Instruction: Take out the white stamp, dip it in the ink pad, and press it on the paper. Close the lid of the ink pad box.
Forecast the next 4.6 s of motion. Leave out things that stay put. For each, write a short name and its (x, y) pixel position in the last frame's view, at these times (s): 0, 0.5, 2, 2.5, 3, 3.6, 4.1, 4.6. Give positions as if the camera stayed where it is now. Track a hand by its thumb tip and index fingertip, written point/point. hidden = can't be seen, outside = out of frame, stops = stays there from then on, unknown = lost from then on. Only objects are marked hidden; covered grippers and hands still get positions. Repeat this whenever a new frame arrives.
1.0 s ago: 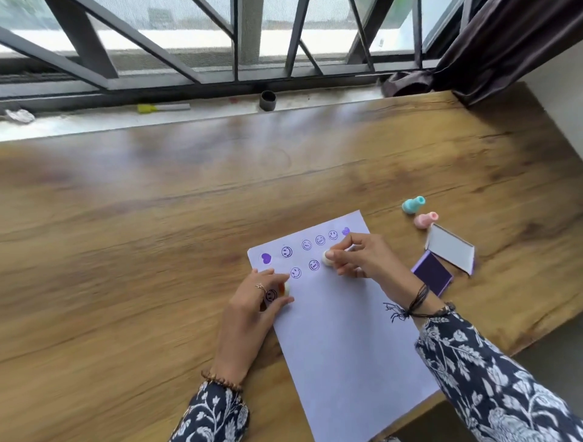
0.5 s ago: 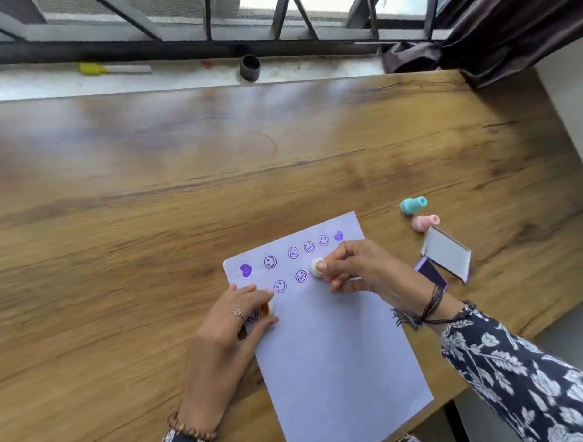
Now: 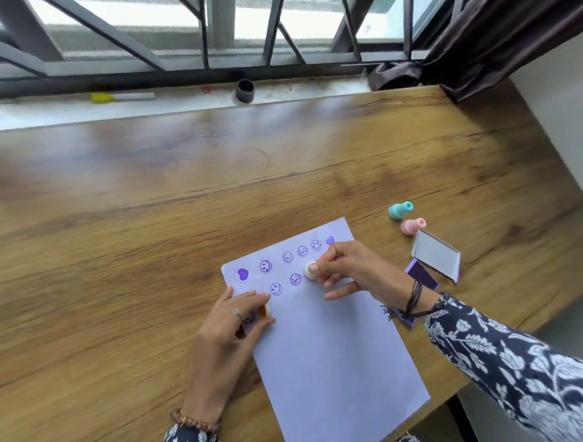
white stamp: (312, 270) (365, 262) (460, 403) (448, 365) (413, 241) (385, 210) stops
small round stamp cap: (265, 311) (267, 312) (443, 411) (447, 377) hidden hidden hidden hidden
white ink pad lid: (436, 255) (436, 255) (436, 255) (436, 255) (436, 255) (436, 255) (425, 247) (447, 262)
left hand: (275, 320)/(270, 295) (276, 322)/(274, 300) (461, 436)/(446, 411) (462, 400)/(440, 372) (407, 245)/(396, 233) (381, 219)/(369, 208) (431, 323)/(404, 277) (432, 320)/(406, 274)
right hand: (309, 268)/(321, 268) (373, 259)/(373, 264) (468, 412)/(458, 395) (455, 349)/(434, 371) (416, 241)/(419, 241) (393, 214)/(392, 198) (433, 269)/(438, 234) (448, 284)/(470, 238)

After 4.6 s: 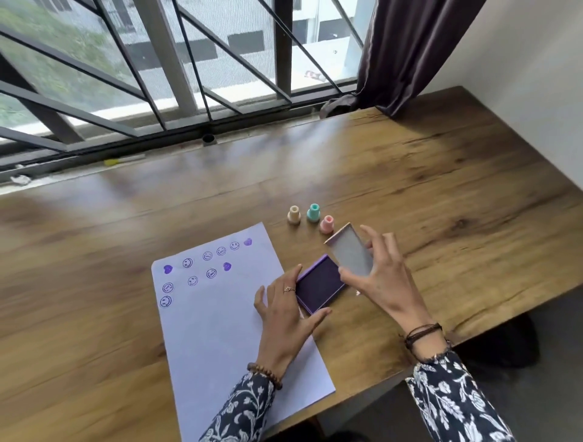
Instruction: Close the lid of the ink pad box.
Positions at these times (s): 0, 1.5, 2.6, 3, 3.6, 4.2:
white ink pad lid: (350, 252) (335, 283) (319, 282) stops
left hand: (331, 307)/(301, 263) (318, 315)/(272, 246) (312, 309)/(276, 253) (311, 308)/(282, 256) (308, 314)/(289, 274) (309, 313)/(290, 274)
right hand: (339, 270)/(361, 226) (324, 309)/(347, 267) (305, 305)/(346, 260) (304, 304)/(344, 259) (304, 311)/(346, 261) (301, 308)/(345, 262)

